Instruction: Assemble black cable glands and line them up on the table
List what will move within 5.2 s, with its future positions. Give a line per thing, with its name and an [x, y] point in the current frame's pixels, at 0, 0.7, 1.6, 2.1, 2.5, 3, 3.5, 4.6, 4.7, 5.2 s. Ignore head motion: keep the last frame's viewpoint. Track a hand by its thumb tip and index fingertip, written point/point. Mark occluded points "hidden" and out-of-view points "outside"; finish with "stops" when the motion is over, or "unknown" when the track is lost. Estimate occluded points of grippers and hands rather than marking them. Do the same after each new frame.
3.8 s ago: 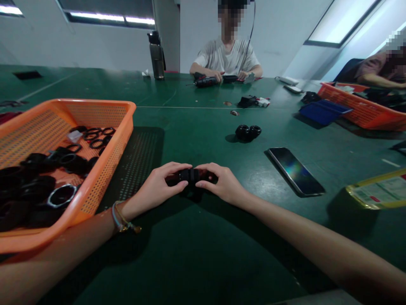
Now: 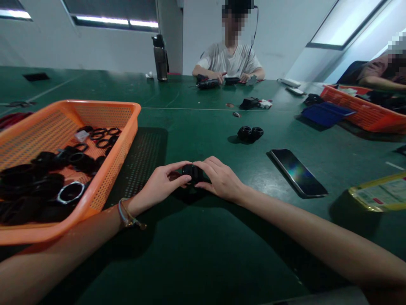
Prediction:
right hand: [193, 186]/[191, 168] [192, 187]/[193, 168] [193, 185]/[192, 171] [193, 183]/[192, 172] [194, 180]/[193, 177] [195, 183]/[194, 169] [196, 183]/[195, 169] [197, 181]/[193, 175] [197, 181]/[193, 176] [196, 183]/[191, 164]

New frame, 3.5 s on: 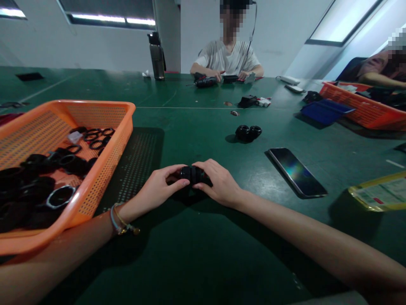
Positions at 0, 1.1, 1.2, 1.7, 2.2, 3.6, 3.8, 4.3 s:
left hand: [190, 181]/[191, 169] [190, 186]/[190, 172] [190, 187]/[190, 171] [190, 183]/[191, 167] [190, 185]/[192, 174] [191, 186]/[191, 175] [190, 186]/[191, 179] [191, 184]/[194, 173]

